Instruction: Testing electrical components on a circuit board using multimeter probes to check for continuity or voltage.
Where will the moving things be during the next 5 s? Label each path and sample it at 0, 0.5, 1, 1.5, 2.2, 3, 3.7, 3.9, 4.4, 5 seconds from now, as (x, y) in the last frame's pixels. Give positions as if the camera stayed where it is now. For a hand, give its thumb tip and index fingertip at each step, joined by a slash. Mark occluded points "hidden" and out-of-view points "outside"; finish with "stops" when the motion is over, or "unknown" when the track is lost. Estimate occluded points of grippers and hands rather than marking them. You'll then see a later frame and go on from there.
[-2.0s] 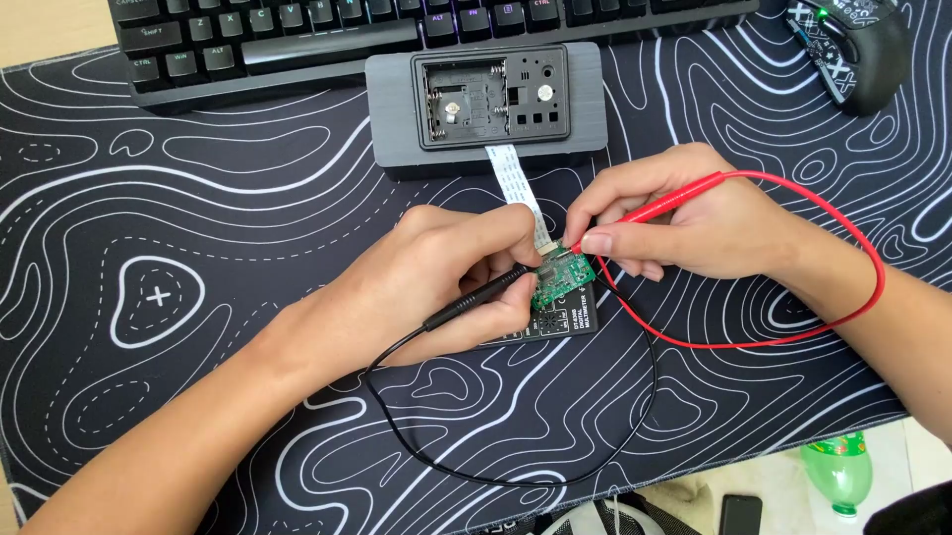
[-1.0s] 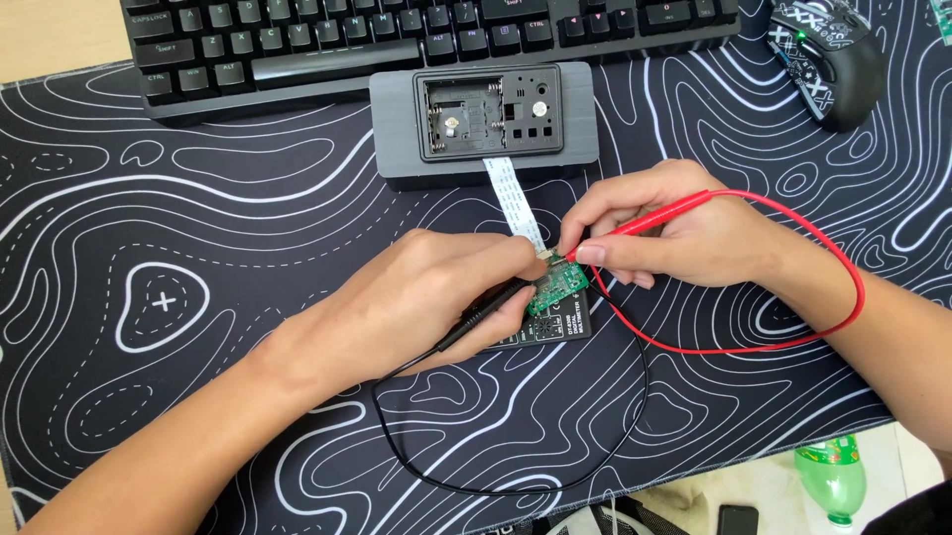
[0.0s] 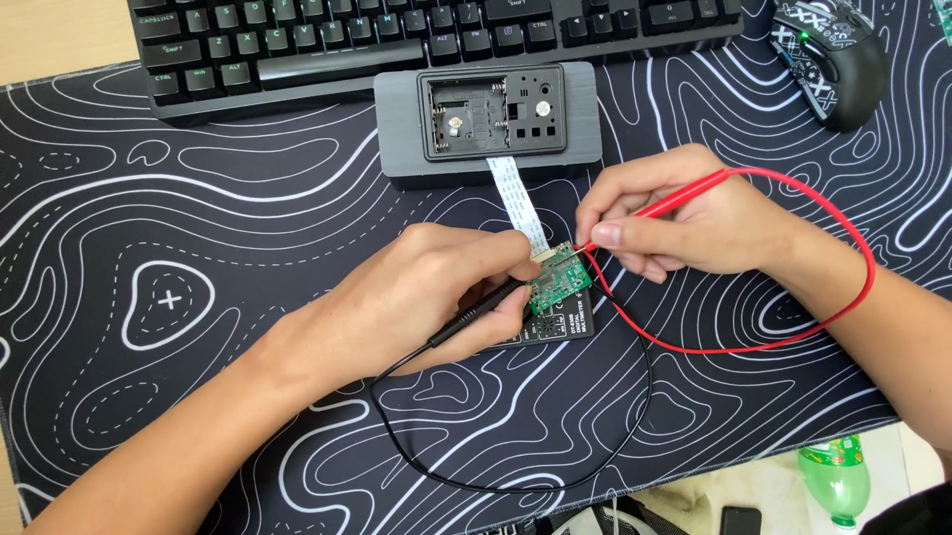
left hand: (510, 293)/(483, 311) (528, 288)/(506, 303) (527, 289)/(502, 304) (527, 286)/(510, 301) (523, 282)/(493, 302) (534, 282)/(517, 303) (526, 282)/(515, 303) (535, 280)/(513, 301) (530, 287)/(504, 309) (531, 297)/(506, 310)

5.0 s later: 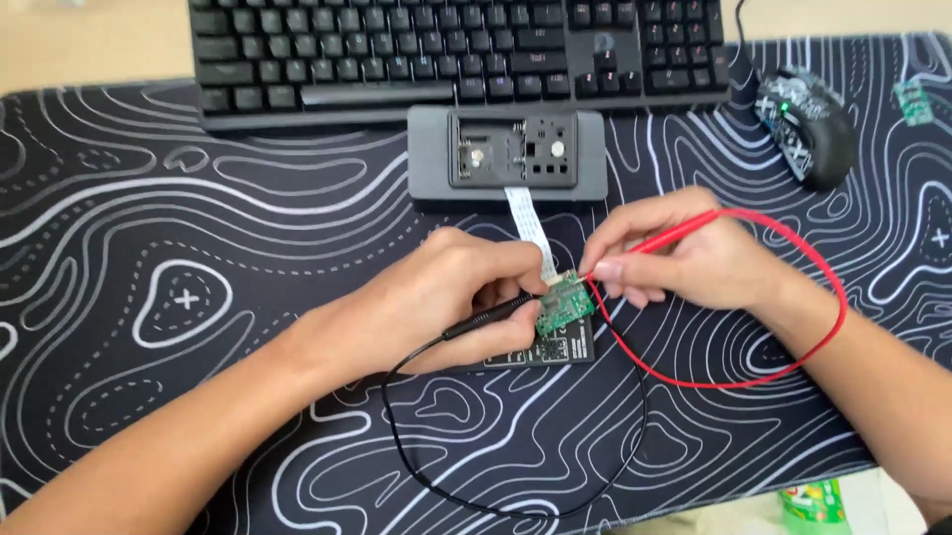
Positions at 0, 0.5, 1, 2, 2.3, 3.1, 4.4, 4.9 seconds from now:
red multimeter probe: (652, 244) (642, 248) (641, 248) (642, 242) (650, 250) (638, 254) (635, 250) (628, 254)
left hand: (542, 316)/(519, 325) (552, 311)/(525, 331) (544, 313)/(519, 322) (541, 311)/(510, 317) (532, 305)/(501, 317) (532, 302)/(514, 317) stops
right hand: (595, 274)/(582, 270) (584, 276)/(571, 277) (585, 273)/(571, 277) (579, 265)/(573, 267) (585, 274)/(577, 268) (579, 290)/(574, 283) (579, 282)/(574, 280) (574, 287)/(566, 283)

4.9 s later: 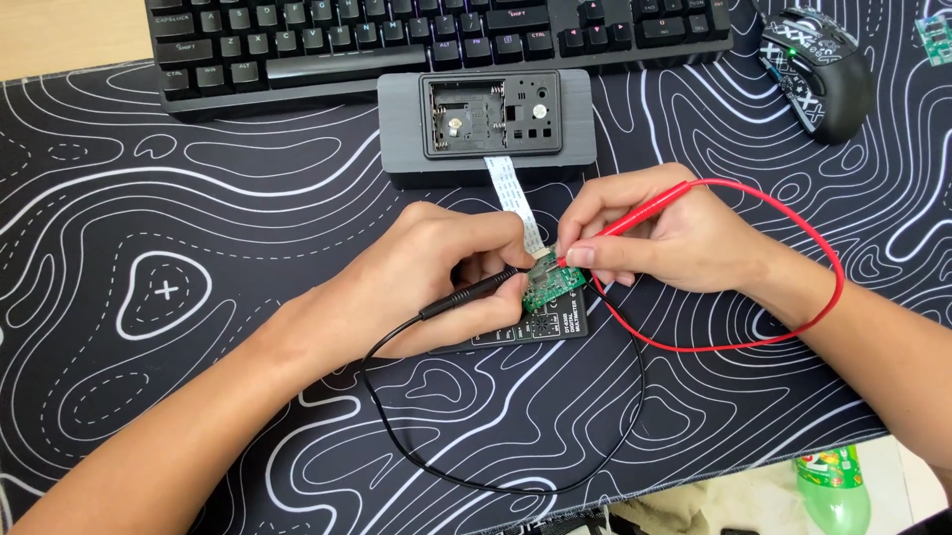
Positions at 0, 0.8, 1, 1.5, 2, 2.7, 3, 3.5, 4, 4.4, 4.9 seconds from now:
red multimeter probe: (626, 221) (627, 219) (632, 214) (636, 210) (631, 216) (635, 216) (636, 218) (633, 219) (634, 221) (637, 225) (648, 235)

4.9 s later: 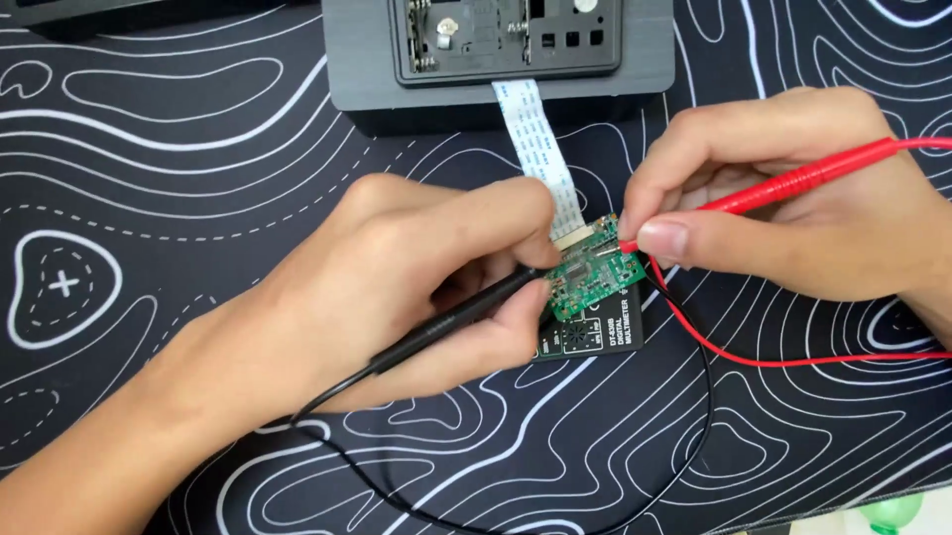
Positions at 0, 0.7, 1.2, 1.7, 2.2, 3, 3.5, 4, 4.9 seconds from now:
red multimeter probe: (756, 196) (753, 195) (768, 190) (771, 182) (765, 183) (761, 187) (769, 180) (761, 186) (755, 178)
black multimeter probe: (454, 317) (458, 317) (464, 318) (470, 297) (481, 313) (460, 318) (464, 312) stops
left hand: (539, 283)/(514, 299) (548, 282)/(504, 306) (547, 281)/(530, 293) (572, 267)/(567, 277) (561, 256)/(563, 286) (575, 261)/(558, 283) (567, 267)/(553, 278) (570, 260)/(533, 287) (571, 262)/(530, 293)
right hand: (638, 236)/(633, 232) (631, 238)/(628, 231) (640, 225)/(637, 222) (638, 218)/(642, 214) (636, 220)/(636, 213) (636, 218)/(632, 211) (640, 214)/(635, 204) (632, 221)/(630, 218) (634, 215)/(634, 220)

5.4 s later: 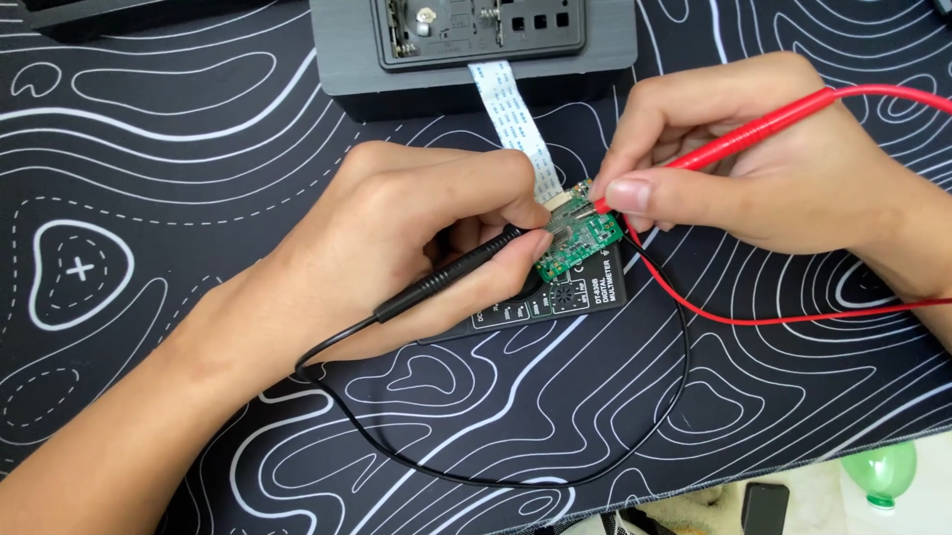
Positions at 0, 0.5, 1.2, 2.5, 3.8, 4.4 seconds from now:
red multimeter probe: (716, 150) (730, 129) (717, 125) (718, 117) stops
black multimeter probe: (448, 273) (449, 275) (451, 274) (451, 275) (469, 269) (471, 270)
left hand: (545, 235)/(514, 260) (546, 235)/(508, 261) (547, 235)/(508, 261) (549, 237)/(506, 264) (565, 236)/(518, 257) (576, 233)/(514, 261)
right hand: (606, 193)/(611, 198) (617, 179)/(625, 183) (602, 162)/(611, 178) (606, 155)/(616, 174) (609, 157)/(612, 175) (607, 164)/(614, 178)

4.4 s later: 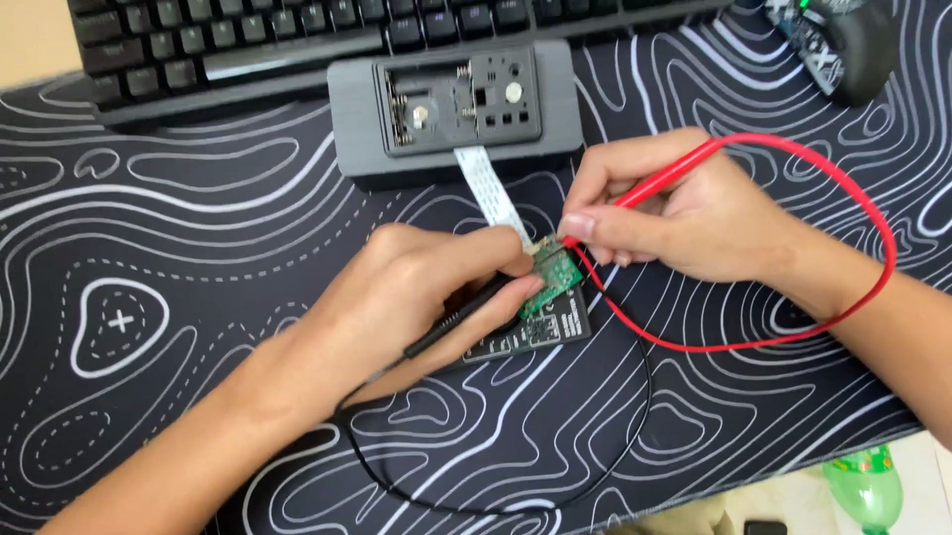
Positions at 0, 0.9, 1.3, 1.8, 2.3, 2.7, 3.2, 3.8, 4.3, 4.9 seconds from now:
black multimeter probe: (455, 315) (460, 326) (460, 329) (456, 324) (467, 319) (448, 321) (442, 320) (459, 318) (449, 320) (435, 317)
left hand: (536, 283)/(488, 307) (540, 290)/(498, 310) (541, 283)/(507, 309) (535, 278)/(505, 303) (544, 275)/(516, 297) (530, 286)/(497, 307) (523, 292)/(502, 308) (535, 282)/(495, 300) (525, 288)/(500, 305) (507, 289)/(480, 306)

